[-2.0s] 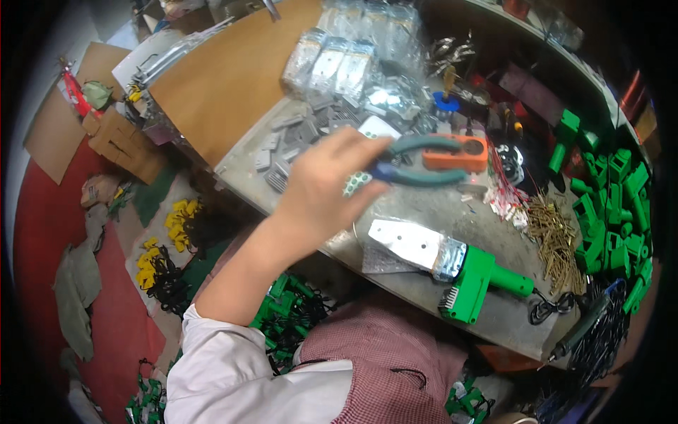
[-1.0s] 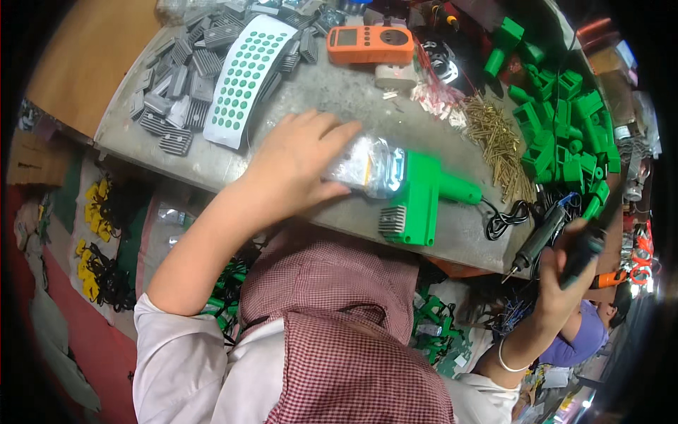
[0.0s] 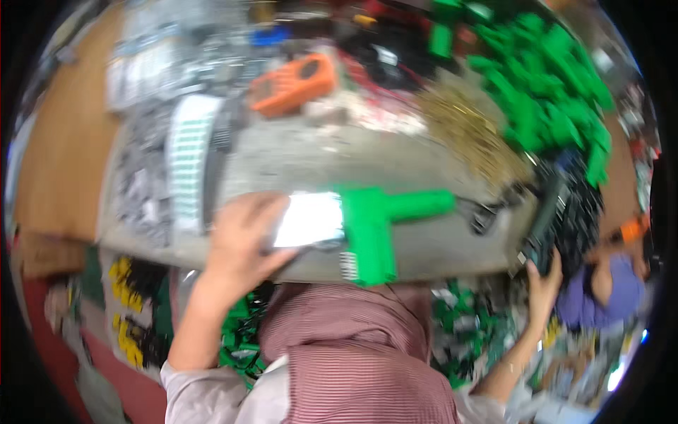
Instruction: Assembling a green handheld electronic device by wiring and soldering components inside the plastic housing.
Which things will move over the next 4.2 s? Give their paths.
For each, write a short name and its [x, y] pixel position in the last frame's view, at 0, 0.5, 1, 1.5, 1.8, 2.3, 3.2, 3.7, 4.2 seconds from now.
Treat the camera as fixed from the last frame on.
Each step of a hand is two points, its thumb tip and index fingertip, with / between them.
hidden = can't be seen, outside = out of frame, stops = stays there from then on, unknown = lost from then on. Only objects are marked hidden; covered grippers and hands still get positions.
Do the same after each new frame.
assembled green heating tool with black cord: [362, 220] [369, 230] [369, 230] [369, 230] [369, 230] [369, 230] [379, 227] [514, 132] [120, 368]
sheet of green dot stickers: [191, 159] [213, 151] [276, 132] [292, 175] [292, 177] [298, 180] [186, 133] stops
left hand: [292, 248]/[288, 199] [219, 141]/[189, 96] [284, 182]/[231, 67] [313, 181]/[293, 132] [310, 189]/[294, 144] [288, 189]/[274, 141] [381, 219]/[407, 180] unknown
right hand: [537, 265]/[558, 251] [457, 209]/[456, 185] [308, 146]/[313, 116] [349, 172]/[365, 153] [342, 186]/[349, 169] [365, 193]/[367, 184] [467, 244]/[467, 239] [470, 238]/[469, 236] [484, 219]/[482, 211]

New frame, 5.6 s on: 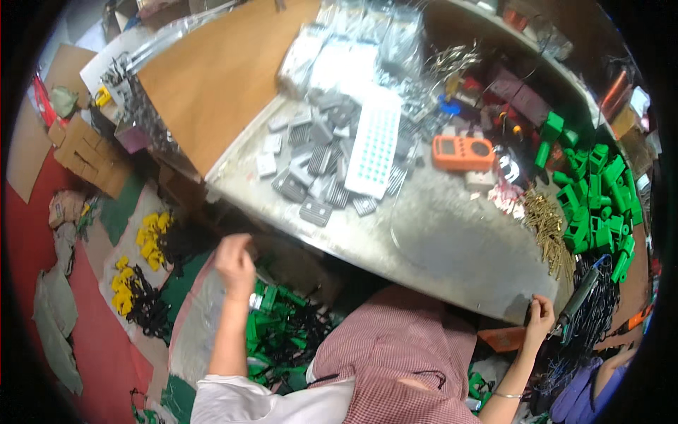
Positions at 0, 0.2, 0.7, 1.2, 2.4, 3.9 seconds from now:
heating plate in bubble wrap: [300, 58] [300, 58] [298, 40] [450, 265] stops
left hand: [243, 252]/[250, 241] [275, 123]/[279, 107] [309, 47]/[287, 21] [451, 308]/[492, 263] [460, 306]/[490, 265] [465, 315]/[495, 273]
right hand: [535, 301]/[533, 299] [530, 304]/[528, 303] [534, 297]/[531, 301] [486, 303]/[493, 268] [527, 174]/[529, 174] [563, 236]/[586, 226]

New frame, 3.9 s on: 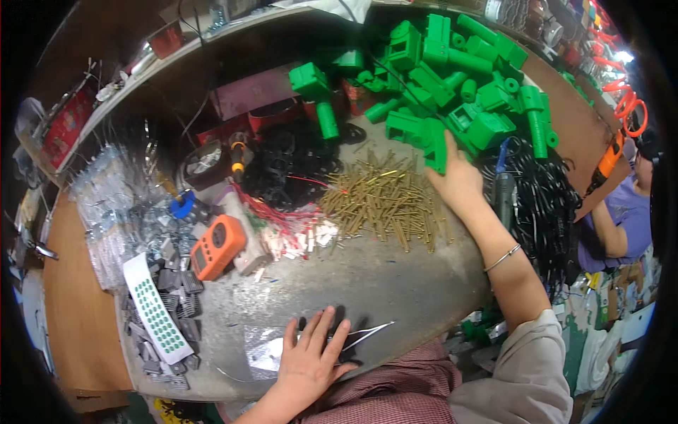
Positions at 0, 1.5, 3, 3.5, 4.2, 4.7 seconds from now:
green plastic housing half: [422, 136] [295, 314] [321, 309] [316, 298] [332, 299] [344, 325]
left hand: [351, 369]/[342, 324] [313, 362]/[279, 312] [312, 334]/[305, 303] [309, 329]/[286, 296] [335, 325]/[309, 297] [333, 343]/[303, 279]
right hand: [429, 172]/[452, 132] [477, 222]/[478, 219] [368, 286]/[364, 279] [361, 295]/[366, 273] [354, 285]/[364, 275] [393, 283]/[344, 282]

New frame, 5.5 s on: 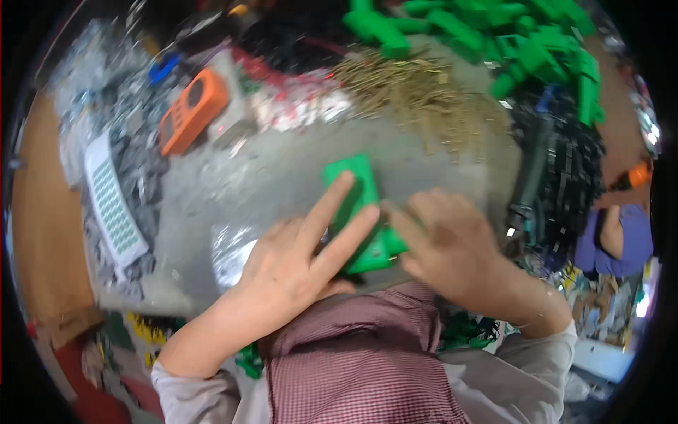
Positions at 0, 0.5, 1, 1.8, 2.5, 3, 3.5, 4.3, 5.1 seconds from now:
green plastic housing half: [360, 217] [365, 228] [363, 220] [359, 223] [358, 228] [352, 225] [350, 227] [352, 224] [357, 225]
dark electric screwdriver: [530, 175] [530, 163] [525, 182] [489, 197] [486, 189] [504, 201] [493, 222] [491, 225] [542, 157]
left hand: [351, 293]/[368, 211] [345, 282]/[383, 224] [350, 276]/[387, 208] [355, 287]/[375, 204] [340, 293]/[321, 235] [341, 286]/[321, 230] [337, 285]/[312, 228] [346, 286]/[321, 225] [315, 286]/[302, 226]
right hand: [406, 248]/[395, 211] [510, 184]/[547, 153] [580, 154]/[549, 126] [545, 172]/[516, 155] [533, 160]/[509, 150] [559, 179]/[537, 158] [553, 196]/[529, 183] [545, 208]/[529, 195] [538, 196]/[562, 170]

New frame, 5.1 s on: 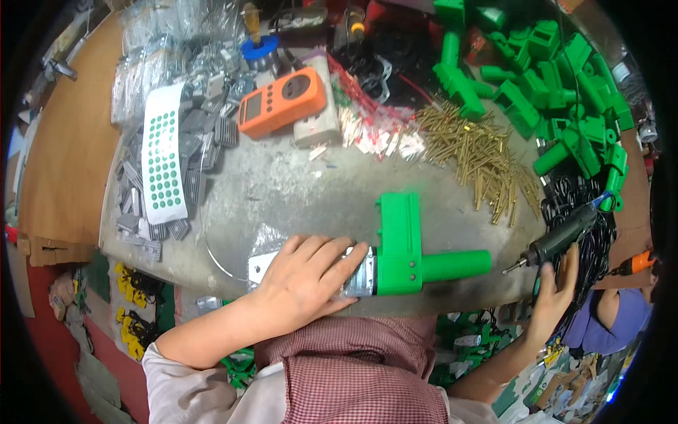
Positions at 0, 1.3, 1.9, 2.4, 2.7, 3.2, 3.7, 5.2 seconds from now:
heating plate in bubble wrap: [307, 267] [281, 252] [293, 257] [252, 250] [287, 255] [286, 256] [282, 257] [287, 253]
green plastic housing half: [405, 252] [362, 269] [375, 271] [343, 284] [383, 273] [382, 277] [381, 289] [384, 287]
indicator lights with red and black wires: hidden hidden [356, 94] [375, 267] [455, 247] [429, 253] [420, 258] [409, 258]
left hand: [347, 298]/[360, 240] [222, 211]/[228, 195] [321, 235]/[324, 225] [333, 262]/[343, 256] [367, 281]/[365, 268] [370, 288]/[375, 231] [373, 293]/[377, 237] [380, 286]/[382, 235]
right hand: [550, 264]/[574, 246] [341, 250]/[341, 240] [368, 113]/[370, 98] [388, 299]/[382, 278] [425, 256]/[429, 248] [407, 262]/[411, 254] [405, 260]/[399, 247] [406, 276]/[408, 263]

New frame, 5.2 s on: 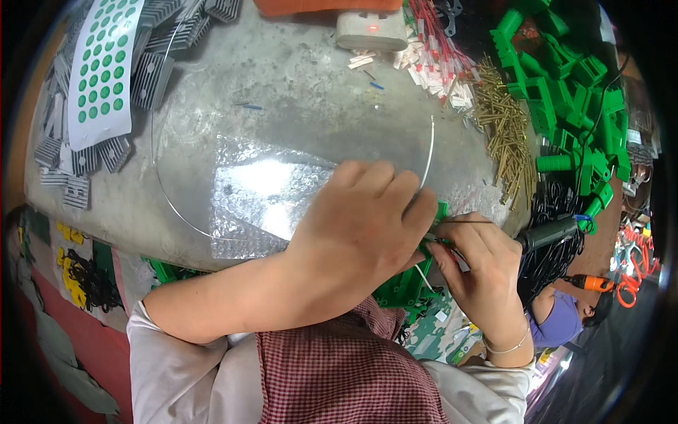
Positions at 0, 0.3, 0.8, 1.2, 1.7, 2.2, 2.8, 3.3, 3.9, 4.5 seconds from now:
heating plate in bubble wrap: [286, 199] [284, 201] [284, 200] [284, 200] [284, 200] [285, 200] [284, 200] [316, 245] [303, 247] [292, 201]
green plastic housing half: [413, 260] [412, 263] [416, 266] [417, 266] [416, 267] [412, 269] [424, 250] [453, 263] [462, 257] [415, 241]
indicator lights with red and black wires: [450, 231] [455, 223] [459, 228] [464, 230] [461, 229] [460, 230] [461, 219] [390, 337] [414, 297] hidden
left hand: [404, 256]/[425, 196] [404, 253]/[424, 194] [410, 252]/[424, 198] [409, 248]/[422, 199] [408, 249]/[422, 200] [405, 249]/[422, 196] [408, 255]/[428, 200] [425, 283]/[474, 227] [433, 269]/[487, 223] [446, 184]/[459, 159]
right hand: [434, 248]/[444, 236] [431, 244]/[440, 236] [444, 244]/[447, 233] [454, 239]/[455, 233] [444, 242]/[450, 232] [434, 239]/[444, 232] [547, 231]/[544, 233] [464, 278]/[489, 262] [436, 287]/[476, 252] [437, 222]/[445, 190]

